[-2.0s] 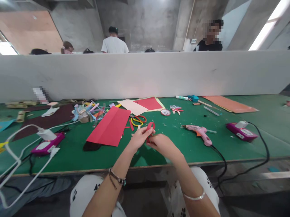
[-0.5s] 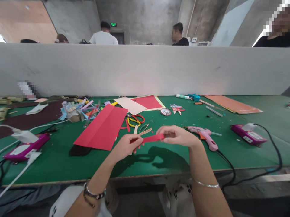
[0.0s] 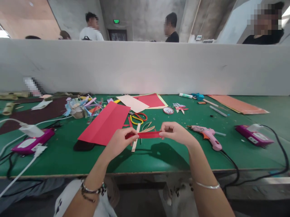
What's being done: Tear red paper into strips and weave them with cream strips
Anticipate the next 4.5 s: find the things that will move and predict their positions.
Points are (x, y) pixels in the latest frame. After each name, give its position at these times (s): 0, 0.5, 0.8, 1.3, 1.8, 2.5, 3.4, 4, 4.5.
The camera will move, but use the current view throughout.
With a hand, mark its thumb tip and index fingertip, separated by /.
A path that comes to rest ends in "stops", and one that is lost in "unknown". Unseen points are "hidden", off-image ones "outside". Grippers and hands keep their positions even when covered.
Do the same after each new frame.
long red paper strip: (149, 135) (141, 137) (143, 134) (144, 134) (145, 137) (141, 130) (144, 131) stops
left hand: (140, 136)/(137, 140) (143, 138)/(142, 134) (144, 134)/(141, 134) (142, 129)/(138, 129) (143, 130)/(140, 126) (140, 128)/(138, 131) (140, 128)/(142, 131) (138, 128)/(141, 130) (140, 131)/(140, 130)
right hand: (158, 133)/(161, 134) (147, 138)/(147, 144) (147, 135)/(146, 140) (145, 136)/(147, 141) (143, 135)/(145, 142) (142, 135)/(143, 143) (143, 134)/(145, 137) (144, 133)/(146, 143) (145, 133)/(148, 145)

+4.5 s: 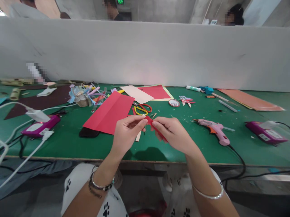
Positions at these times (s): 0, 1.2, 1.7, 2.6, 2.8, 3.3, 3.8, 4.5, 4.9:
long red paper strip: (150, 122) (152, 125) (153, 124) (153, 125) (150, 122) (149, 113) (152, 108) (157, 129) (157, 131)
left hand: (147, 120)/(147, 119) (150, 125)/(151, 125) (150, 124)/(152, 124) (146, 122)/(148, 128) (137, 117)/(140, 123) (127, 110)/(131, 116) (127, 109)/(130, 112) (157, 131)/(157, 136) (157, 133)/(154, 145)
right hand: (153, 123)/(156, 135) (153, 128)/(152, 137) (155, 127)/(154, 137) (154, 128)/(154, 136) (157, 128)/(157, 134) (169, 114)/(170, 120) (176, 105)/(173, 114) (160, 124)/(160, 132) (156, 125)/(162, 140)

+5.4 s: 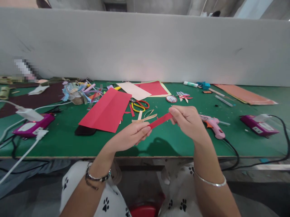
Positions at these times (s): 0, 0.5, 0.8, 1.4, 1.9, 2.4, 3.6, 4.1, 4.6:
long red paper strip: (160, 121) (165, 119) (167, 123) (162, 124) (155, 124) (153, 128) (151, 129) (146, 126) (146, 126)
large creased red paper sheet: (106, 110) (106, 110) (106, 110) (106, 110) (106, 110) (106, 110) (106, 110) (106, 96) (106, 81)
bunch of cream paper strips: (144, 118) (144, 118) (144, 118) (144, 118) (144, 118) (144, 118) (146, 134) (144, 133) (144, 133)
curved cream paper strip: (146, 119) (146, 119) (146, 119) (146, 119) (146, 119) (146, 119) (127, 116) (111, 118) (111, 118)
left hand: (151, 127)/(148, 138) (148, 137)/(141, 148) (136, 123)/(135, 126) (156, 131)/(155, 142) (151, 147)/(140, 162) (145, 135)/(150, 133) (144, 126)/(142, 124) unknown
right hand: (170, 108)/(176, 124) (184, 103)/(188, 119) (171, 111)/(181, 126) (163, 111)/(172, 122) (164, 113)/(169, 122) (159, 117)/(162, 125) (164, 116)/(162, 118) (163, 118)/(160, 120) (162, 116)/(159, 116)

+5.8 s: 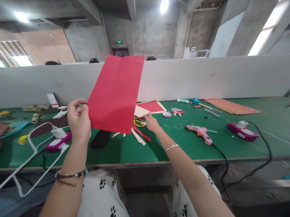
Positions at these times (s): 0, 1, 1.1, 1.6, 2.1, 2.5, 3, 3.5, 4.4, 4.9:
large creased red paper sheet: (116, 95) (128, 148) (127, 146) (136, 144) (144, 142) (144, 142) (145, 140) (148, 137) stops
left hand: (85, 106)/(86, 100) (144, 172)/(147, 149) (148, 168)/(151, 146) (150, 160)/(153, 157) (148, 154)/(148, 156) (144, 151)/(140, 155) (142, 151)/(138, 152) (142, 150)/(138, 156) (135, 151)/(129, 157) (131, 150)/(127, 157)
right hand: (147, 120)/(143, 117) (152, 132)/(148, 131) (151, 146)/(146, 141) (160, 156)/(154, 156) (163, 153)/(159, 153) (156, 149)/(158, 152) (157, 145)/(160, 150) (148, 148)/(149, 152) stops

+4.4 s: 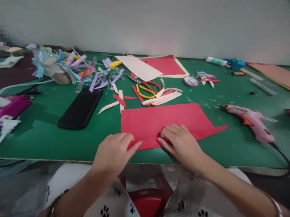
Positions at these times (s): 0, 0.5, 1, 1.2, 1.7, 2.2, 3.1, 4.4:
large creased red paper sheet: (164, 125) (164, 125) (164, 126) (164, 125) (164, 125) (164, 125) (165, 126) (152, 133)
left hand: (138, 142)/(129, 148) (131, 140)/(124, 149) (125, 140)/(129, 140) (137, 151)/(147, 145) (157, 172)/(157, 148) (156, 171)/(158, 149) (125, 176)/(129, 153) (155, 146)/(152, 145)
right hand: (158, 138)/(162, 141) (158, 138)/(163, 140) (157, 137)/(162, 139) (157, 137)/(161, 139) (157, 137)/(161, 139) (157, 136)/(161, 139) (157, 136)/(161, 138) (171, 146)/(173, 148)

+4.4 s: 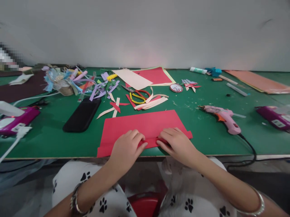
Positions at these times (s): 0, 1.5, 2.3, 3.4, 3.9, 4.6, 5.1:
left hand: (145, 142)/(143, 142) (140, 139)/(138, 145) (156, 170)/(163, 145) unknown
right hand: (157, 141)/(160, 143) (171, 133)/(177, 139) (171, 133)/(176, 138) (183, 131)/(188, 139) (183, 130)/(188, 140) (155, 160)/(150, 142) (173, 156)/(166, 141)

